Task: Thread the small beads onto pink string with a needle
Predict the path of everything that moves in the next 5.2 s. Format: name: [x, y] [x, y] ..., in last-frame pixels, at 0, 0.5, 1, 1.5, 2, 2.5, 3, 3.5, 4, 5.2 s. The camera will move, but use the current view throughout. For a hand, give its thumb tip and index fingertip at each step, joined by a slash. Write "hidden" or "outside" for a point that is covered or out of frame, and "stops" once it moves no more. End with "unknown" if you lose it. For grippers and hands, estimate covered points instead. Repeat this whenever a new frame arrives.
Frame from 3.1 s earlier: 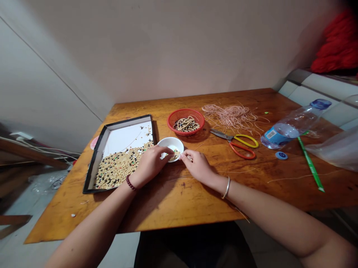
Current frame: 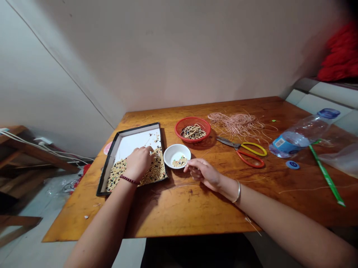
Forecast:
left hand: [154, 153]/[152, 154] [159, 156]/[158, 157] [160, 173]/[161, 175] [160, 173]/[158, 176] [159, 173]/[157, 176] [164, 157]/[164, 157] [181, 163]/[181, 163] [181, 165]/[182, 164] [182, 166]/[182, 166] [183, 167]/[180, 166]
right hand: [187, 161]/[186, 171] [190, 161]/[194, 164] [194, 160]/[196, 161] [194, 161]/[196, 161] [189, 160]/[193, 163] [186, 161]/[187, 162] [184, 162]/[185, 163] [185, 163]/[185, 164] [185, 165]/[185, 166] [188, 158]/[184, 169]

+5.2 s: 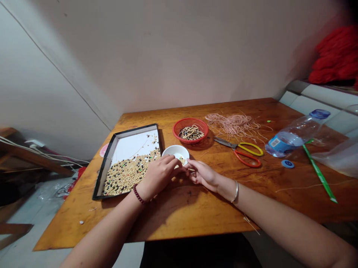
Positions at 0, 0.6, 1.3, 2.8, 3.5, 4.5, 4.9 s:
left hand: [181, 168]/[178, 167] [153, 152]/[151, 151] [155, 158]/[156, 158] [163, 154]/[165, 153] [177, 164]/[177, 163] stops

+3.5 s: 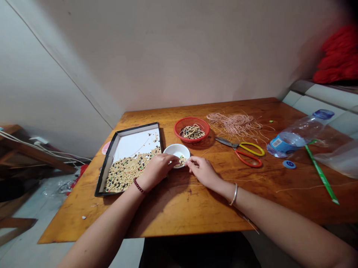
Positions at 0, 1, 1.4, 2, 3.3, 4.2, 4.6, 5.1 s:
left hand: [178, 162]/[178, 161] [179, 163]/[178, 162] [179, 163]/[178, 163] [179, 163]/[178, 162] [178, 164]/[176, 163] [181, 162]/[180, 152] [180, 162]/[179, 147] [181, 164]/[180, 148]

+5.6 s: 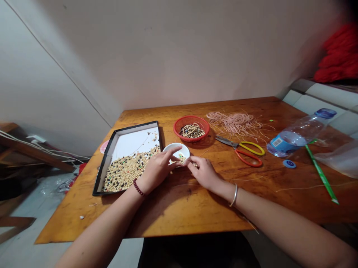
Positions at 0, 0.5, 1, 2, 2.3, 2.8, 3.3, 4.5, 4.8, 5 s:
pink string with needle and threaded beads: [194, 164] [191, 157] [192, 159] [192, 157] [194, 158] [195, 164] stops
left hand: [180, 164]/[181, 149] [181, 161]/[178, 145] [180, 159]/[176, 144] [182, 157]/[182, 156] [181, 158]/[182, 158] [184, 163]/[181, 162] [183, 162]/[180, 162] [156, 153]/[156, 147] [157, 157]/[160, 157] [153, 156]/[158, 154]
right hand: [187, 163]/[184, 166] [188, 155]/[185, 160] [191, 156]/[191, 162] [188, 155]/[188, 163] [187, 156]/[189, 162] [186, 160]/[190, 165] [187, 159]/[191, 165] [187, 157]/[189, 162] [191, 156]/[189, 160] [191, 157]/[189, 160]

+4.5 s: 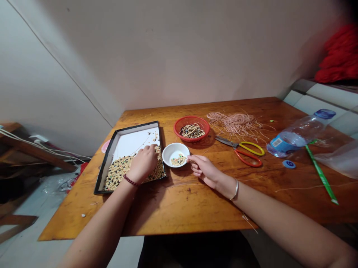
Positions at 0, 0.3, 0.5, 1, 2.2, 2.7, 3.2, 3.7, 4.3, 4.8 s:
left hand: [156, 153]/[156, 147] [157, 156]/[160, 157] [153, 155]/[158, 154] [150, 156]/[152, 158] [160, 155]/[157, 157] [159, 157]/[156, 160] [157, 156]/[157, 157] [158, 155]/[157, 156] [182, 159]/[182, 159] [182, 159]/[182, 160]

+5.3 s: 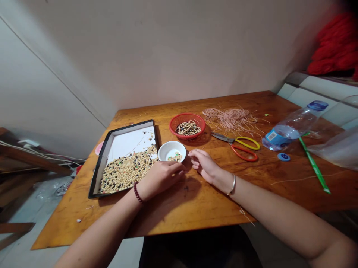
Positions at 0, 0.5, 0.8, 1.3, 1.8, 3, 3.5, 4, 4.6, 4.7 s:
pink string with needle and threaded beads: [187, 162] [186, 166] [188, 165] [217, 151] [191, 144] [193, 162] stops
left hand: [183, 171]/[183, 172] [183, 171]/[181, 171] [185, 171]/[183, 170] [218, 158]/[216, 159] [178, 151]/[176, 149] [180, 162]/[176, 160] [181, 161]/[177, 159] [140, 141]/[141, 140] [148, 154]/[149, 156] [149, 155]/[149, 157]
right hand: [189, 155]/[195, 157] [208, 134]/[210, 134] [207, 134]/[211, 135] [218, 126]/[222, 129] [195, 145]/[197, 146] [185, 163]/[188, 164] [181, 166]/[179, 164] [182, 162]/[183, 161] [183, 165]/[183, 164] [183, 165]/[183, 165]

